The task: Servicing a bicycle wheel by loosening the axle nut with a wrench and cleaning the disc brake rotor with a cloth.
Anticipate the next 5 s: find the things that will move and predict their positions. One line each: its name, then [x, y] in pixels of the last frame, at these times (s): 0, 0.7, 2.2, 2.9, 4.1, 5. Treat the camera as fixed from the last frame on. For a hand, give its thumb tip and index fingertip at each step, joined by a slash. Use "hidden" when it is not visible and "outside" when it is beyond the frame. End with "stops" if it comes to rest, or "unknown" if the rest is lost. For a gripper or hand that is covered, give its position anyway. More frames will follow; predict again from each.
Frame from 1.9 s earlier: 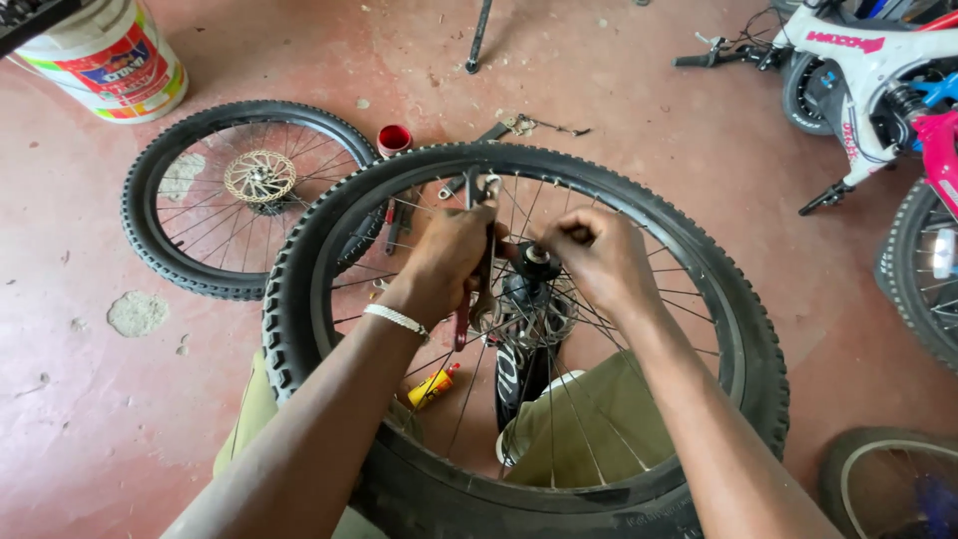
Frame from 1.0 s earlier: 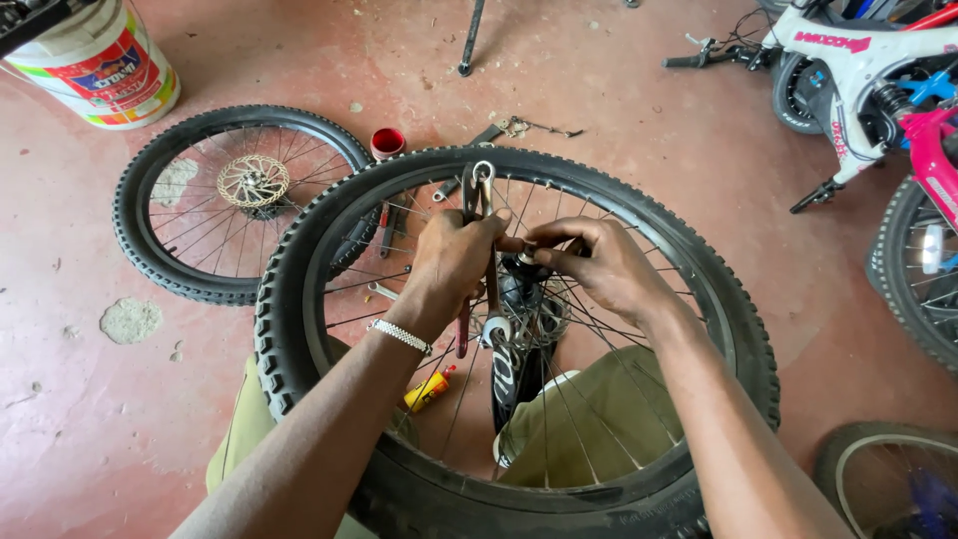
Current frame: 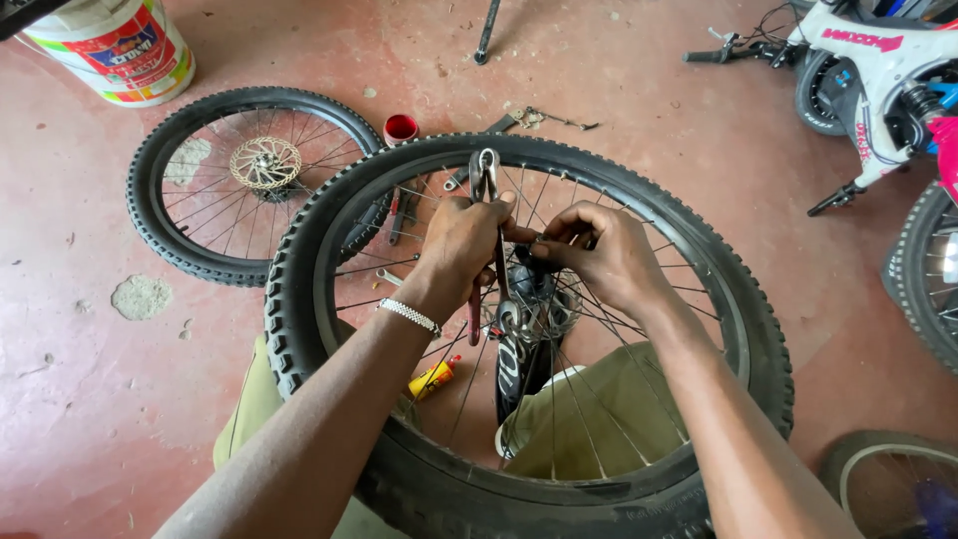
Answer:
silver wrench and red-handled wrench bunch: [488, 246] [488, 245] [487, 259] stops
left hand: [511, 199]/[510, 226] [511, 195]/[513, 228] [523, 224]/[522, 261] [529, 218]/[522, 257] [538, 219]/[531, 255] [538, 228]/[524, 248]
right hand: [540, 253]/[548, 236] [535, 257]/[550, 244] [568, 218]/[558, 229] [550, 214]/[546, 226] [539, 252]/[555, 238] [551, 244]/[554, 233]

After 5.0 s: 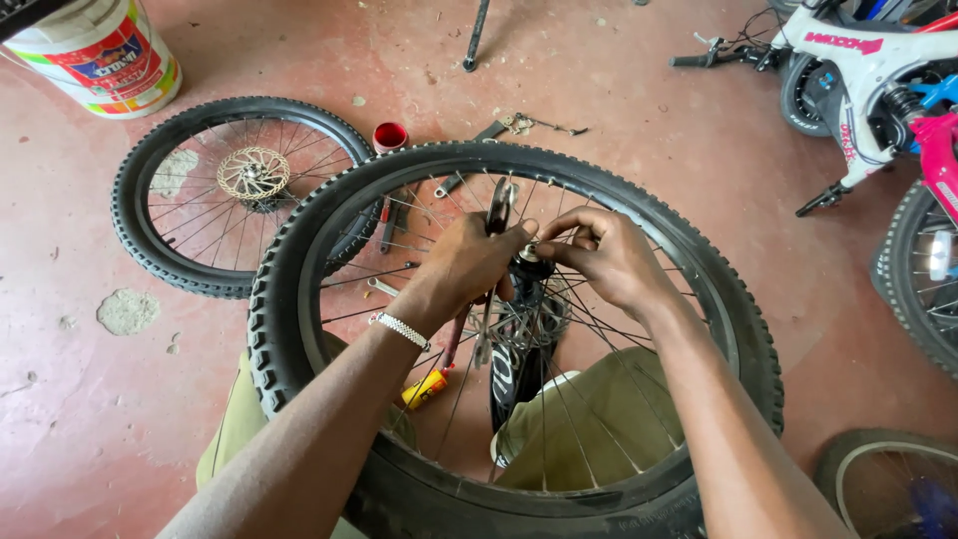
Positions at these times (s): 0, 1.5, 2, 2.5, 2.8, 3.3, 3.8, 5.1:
left hand: [529, 237]/[516, 257] [521, 253]/[519, 256] [515, 249]/[514, 252] [510, 239]/[510, 250] [503, 238]/[501, 258] [508, 235]/[502, 253] [504, 228]/[502, 247] [510, 212]/[508, 253]
right hand: [543, 253]/[546, 242] [532, 258]/[531, 244] [547, 262]/[535, 243] [528, 274]/[527, 250] [521, 286]/[520, 249] [522, 274]/[520, 235] [509, 290]/[515, 275] [558, 194]/[517, 229]

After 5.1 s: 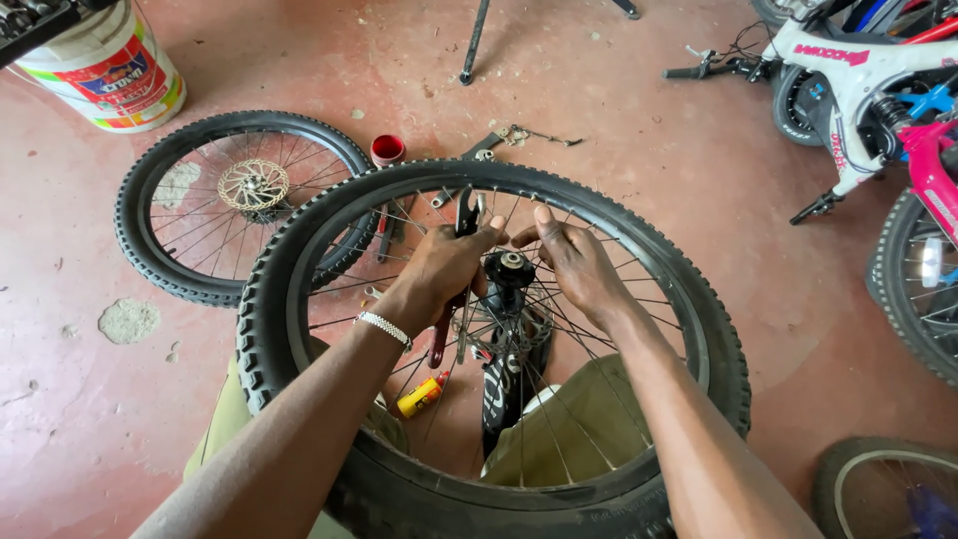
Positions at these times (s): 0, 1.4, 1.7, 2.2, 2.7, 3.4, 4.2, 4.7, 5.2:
black bicycle wheel with knobby tire and disc rotor: [500, 334] [499, 331] [498, 332] [499, 331] [500, 331] [498, 330] [498, 329] [498, 330] [500, 314]
silver wrench and red-handled wrench bunch: [457, 277] [456, 274] [455, 275] [456, 276] [452, 275] [460, 276] [451, 276] [453, 259] [375, 183]
left hand: [500, 222]/[500, 262] [492, 220]/[490, 262] [493, 225]/[493, 264] [497, 228]/[495, 262] [481, 220]/[486, 256] [505, 228]/[503, 256] [484, 238]/[486, 262] [453, 189]/[465, 226] [347, 117]/[373, 158]
right hand: [545, 204]/[507, 238] [536, 208]/[503, 247] [538, 209]/[502, 248] [520, 216]/[509, 254] [498, 257]/[506, 254] [503, 277]/[519, 256] [506, 239]/[507, 241] [582, 195]/[572, 247] [548, 247]/[570, 292]

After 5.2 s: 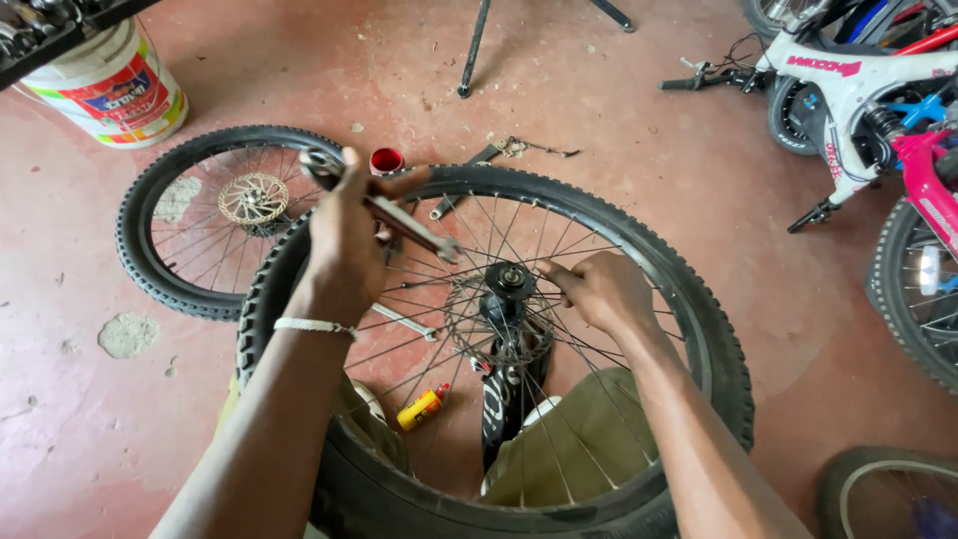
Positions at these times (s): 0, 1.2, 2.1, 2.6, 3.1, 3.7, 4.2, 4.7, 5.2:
black bicycle wheel with knobby tire and disc rotor: [501, 332] [612, 138] [489, 257] [487, 288] [477, 300] [480, 290] [486, 284] [488, 278] [483, 272]
silver wrench and red-handled wrench bunch: [377, 207] [511, 273] [376, 303] [378, 313] [381, 298] [368, 244] [377, 241] [371, 240] [368, 237]
silver axle end with nut: hidden [520, 137] [516, 222] [501, 255] [490, 264] [495, 258] [498, 248] stops
left hand: [349, 145]/[375, 184] [521, 215]/[551, 228] [438, 272]/[439, 303] [440, 283]/[418, 320] [423, 291]/[432, 322] [389, 197]/[395, 213] [376, 211]/[393, 207] [374, 200]/[390, 199] [375, 196]/[389, 195]
right hand: [548, 265]/[570, 309] [609, 187]/[602, 197] outside/[947, 162] [500, 201]/[507, 243] [500, 207]/[508, 280] [512, 204]/[525, 274] [518, 194]/[512, 264] [512, 193]/[533, 232] [520, 189]/[496, 233]

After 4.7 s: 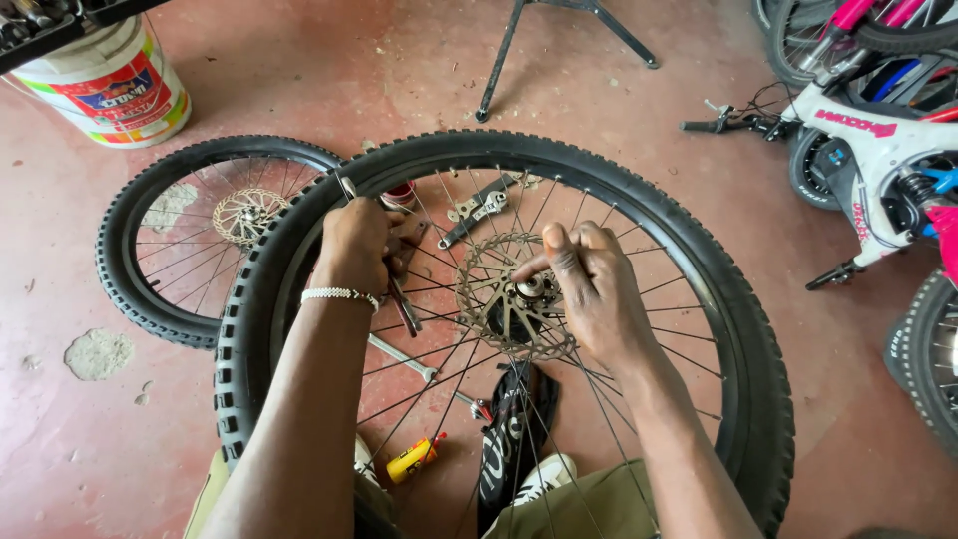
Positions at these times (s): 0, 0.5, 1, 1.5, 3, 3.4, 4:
black bicycle wheel with knobby tire and disc rotor: [509, 317] [504, 312] [502, 310] [504, 310] [529, 318] [615, 356] [597, 333]
silver wrench and red-handled wrench bunch: [379, 258] [375, 255] [373, 252] [377, 254] [435, 260] [533, 296] [407, 259]
silver axle end with nut: [530, 286] [527, 282] [525, 280] [527, 282] [561, 251] [511, 204] [450, 257]
left hand: [386, 215]/[403, 216] [389, 212]/[402, 212] [392, 210]/[401, 212] [391, 210]/[400, 214] [444, 248]/[450, 250] [552, 292]/[559, 293] [424, 282]/[429, 280]
right hand: [550, 233]/[565, 273] [559, 229]/[523, 270] [566, 245]/[560, 269] [568, 238]/[546, 274] [550, 218]/[537, 244] [515, 192]/[501, 196] [454, 252]/[452, 256]

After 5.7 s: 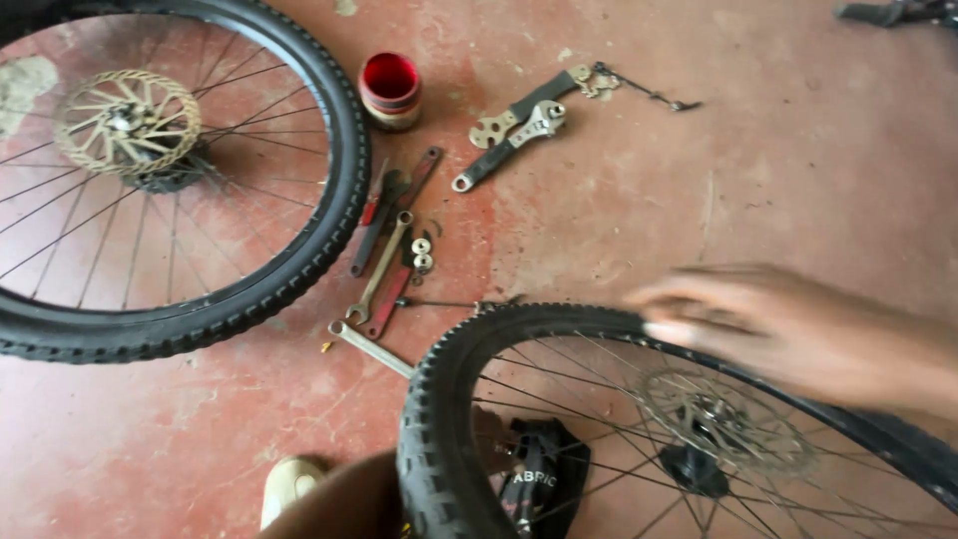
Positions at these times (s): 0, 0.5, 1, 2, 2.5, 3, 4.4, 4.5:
black bicycle wheel with knobby tire and disc rotor: [700, 457] [700, 457] [700, 457] [692, 502] outside hidden outside outside
black cloth with white lettering: [542, 476] [553, 459] [661, 480] [811, 479] outside hidden hidden hidden
right hand: [683, 329]/[645, 311] [553, 510]/[542, 497] [788, 462]/[774, 444] [683, 388]/[687, 377] outside unknown

